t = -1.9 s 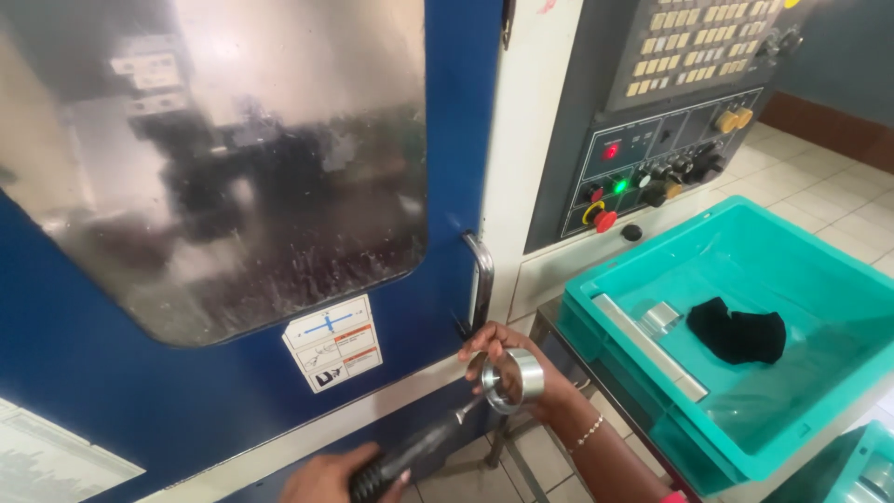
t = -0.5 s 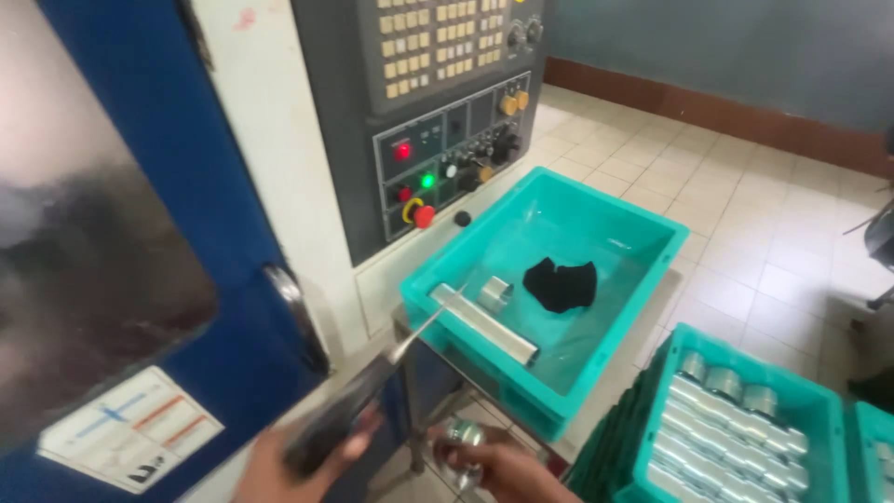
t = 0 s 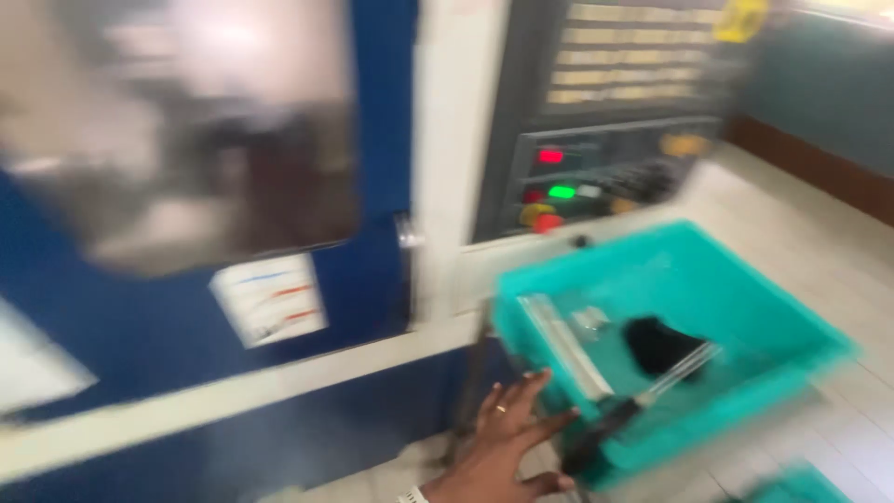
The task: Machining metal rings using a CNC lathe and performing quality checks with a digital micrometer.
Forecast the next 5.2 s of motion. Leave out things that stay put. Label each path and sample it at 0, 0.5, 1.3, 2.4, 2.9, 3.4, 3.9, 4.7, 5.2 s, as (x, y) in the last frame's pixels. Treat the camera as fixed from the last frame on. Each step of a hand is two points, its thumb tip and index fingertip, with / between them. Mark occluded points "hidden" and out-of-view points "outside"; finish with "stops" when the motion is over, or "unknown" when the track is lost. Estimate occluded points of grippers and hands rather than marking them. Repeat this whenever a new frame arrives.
left hand: (561, 482)/(560, 411) outside unknown

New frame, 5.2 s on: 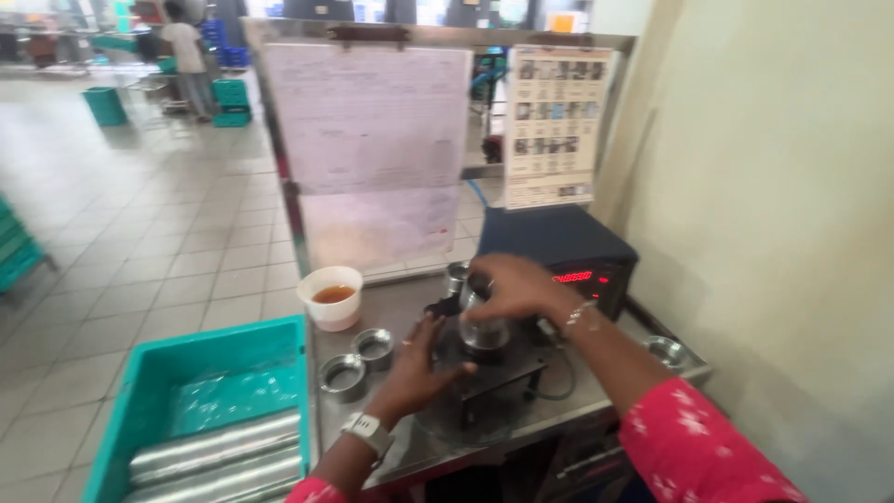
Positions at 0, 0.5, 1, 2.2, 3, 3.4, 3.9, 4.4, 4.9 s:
shiny metal ring: (482, 288) (375, 393) (346, 386) hidden hidden hidden hidden hidden hidden
black air blow gun: hidden hidden hidden hidden hidden outside outside (846, 440) outside
left hand: (469, 367)/(432, 314) (357, 368)/(370, 353) (352, 343)/(369, 337) unknown
right hand: (469, 322)/(473, 281) (365, 426)/(380, 355) (363, 418)/(372, 371) unknown

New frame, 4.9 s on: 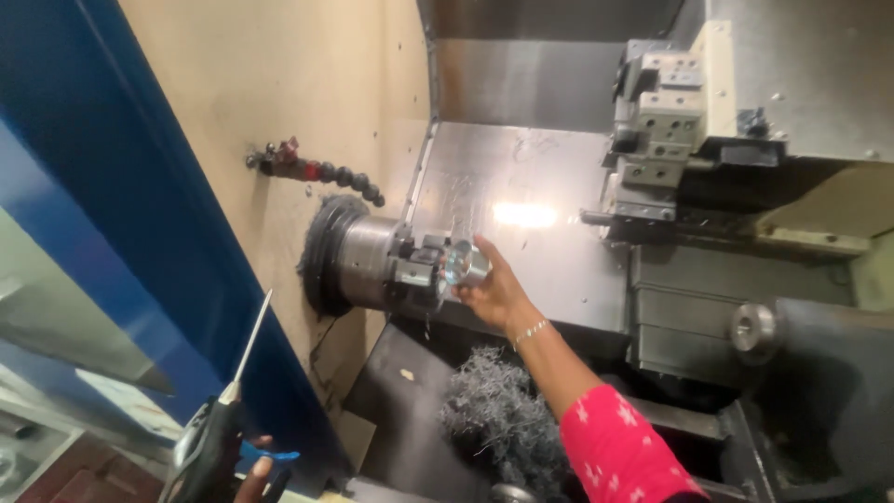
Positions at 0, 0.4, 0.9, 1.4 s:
black air blow gun: (212, 444) (329, 433) (443, 323) (457, 290)
shiny metal ring: (465, 264) (460, 247) (517, 365) (572, 433)
left hand: (249, 449)/(187, 393) (351, 457)/(321, 419) (449, 351)/(424, 337) (457, 317)/(435, 308)
right hand: (480, 236)/(457, 248) (468, 217)/(442, 240) (526, 336)/(507, 349) (576, 419)/(558, 420)

